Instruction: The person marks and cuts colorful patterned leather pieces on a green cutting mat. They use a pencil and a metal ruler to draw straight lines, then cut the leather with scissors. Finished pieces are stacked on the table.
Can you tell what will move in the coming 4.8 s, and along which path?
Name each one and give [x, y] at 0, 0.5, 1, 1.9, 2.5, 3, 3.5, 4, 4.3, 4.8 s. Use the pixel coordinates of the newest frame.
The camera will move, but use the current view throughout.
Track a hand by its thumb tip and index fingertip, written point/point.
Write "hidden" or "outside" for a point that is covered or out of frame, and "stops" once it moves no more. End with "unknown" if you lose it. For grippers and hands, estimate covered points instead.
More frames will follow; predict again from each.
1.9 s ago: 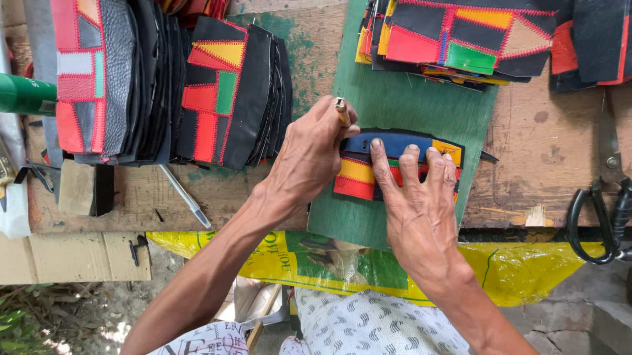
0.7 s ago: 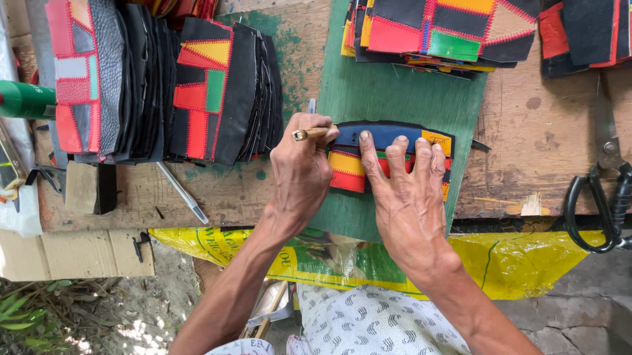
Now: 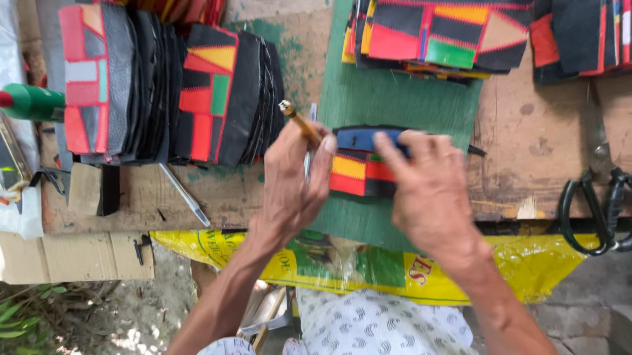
yellow pencil-like craft knife: [304, 128] [303, 145] [322, 154] [226, 84] [234, 34] [305, 137] [305, 134] [379, 95] [373, 106] [378, 109]
blue ruler template with yellow tip: [383, 141] [498, 151] [512, 175] [512, 175] [512, 175] [524, 171] [500, 181] [400, 141] [393, 144] [399, 145]
patchwork leather piece with two yellow corners and thin green strip: [385, 163] [385, 163] [383, 169] [469, 20] [462, 33] stops
patchwork leather piece with yellow triangle and green rectangle: [217, 95] [217, 95] [217, 95] [217, 95] [215, 106] [381, 176] [383, 176] [383, 176] [386, 166] [386, 168]
left hand: [331, 140]/[328, 135] [323, 169]/[311, 151] [338, 179]/[319, 164] [228, 109]/[203, 73] [204, 52]/[201, 39] [325, 150]/[316, 152] [329, 158]/[326, 130] [355, 122]/[374, 114] [355, 126]/[367, 119] [360, 129]/[366, 121]
right hand: [405, 171]/[389, 123] [503, 168]/[534, 164] [429, 194]/[467, 153] [566, 14]/outside [527, 182]/[573, 147] [522, 195]/[551, 171] [550, 184]/[558, 167] [417, 202]/[412, 187] [402, 212]/[393, 179] [399, 212]/[393, 176]

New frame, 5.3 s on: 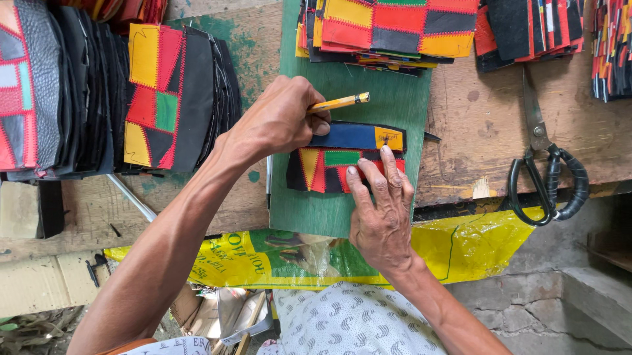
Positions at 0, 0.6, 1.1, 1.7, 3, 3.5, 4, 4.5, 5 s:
yellow pencil-like craft knife: [334, 104] [335, 105] [338, 106] [341, 109] [352, 123] [352, 120] [350, 121] [344, 109] [304, 133]
left hand: [318, 125]/[320, 118] [319, 127]/[319, 120] [319, 129]/[323, 118] [314, 128]/[319, 120] [315, 129]/[319, 123] [312, 130]/[317, 123] [312, 129]/[317, 122] [311, 124]/[311, 109] [292, 149]/[286, 139]
right hand: [364, 200]/[352, 170] [364, 200]/[351, 170] [361, 201]/[351, 171] [362, 202]/[351, 172] [378, 188]/[363, 159] [401, 149]/[396, 139] [399, 150]/[391, 142] [359, 184]/[345, 140] [353, 184]/[327, 142]

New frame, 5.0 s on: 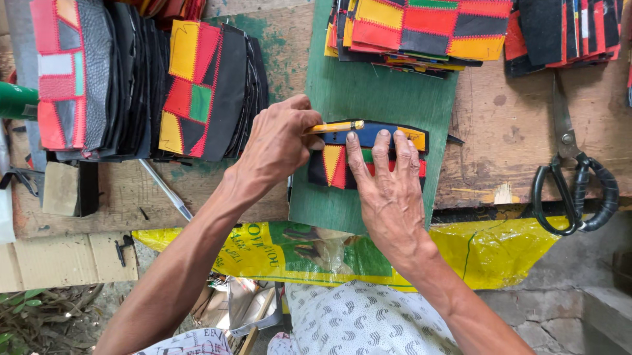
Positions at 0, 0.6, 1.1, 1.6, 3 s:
yellow pencil-like craft knife: [330, 127] [333, 102] [463, 115] [474, 116] [462, 120]
left hand: [317, 142]/[312, 132] [327, 116]/[326, 102] [445, 133]/[448, 127] [441, 130]/[457, 118] [430, 135]/[445, 120]
right hand: [374, 180]/[352, 136] [371, 179]/[353, 137] [358, 187]/[357, 155] [356, 188]/[355, 157] [359, 186]/[355, 148]

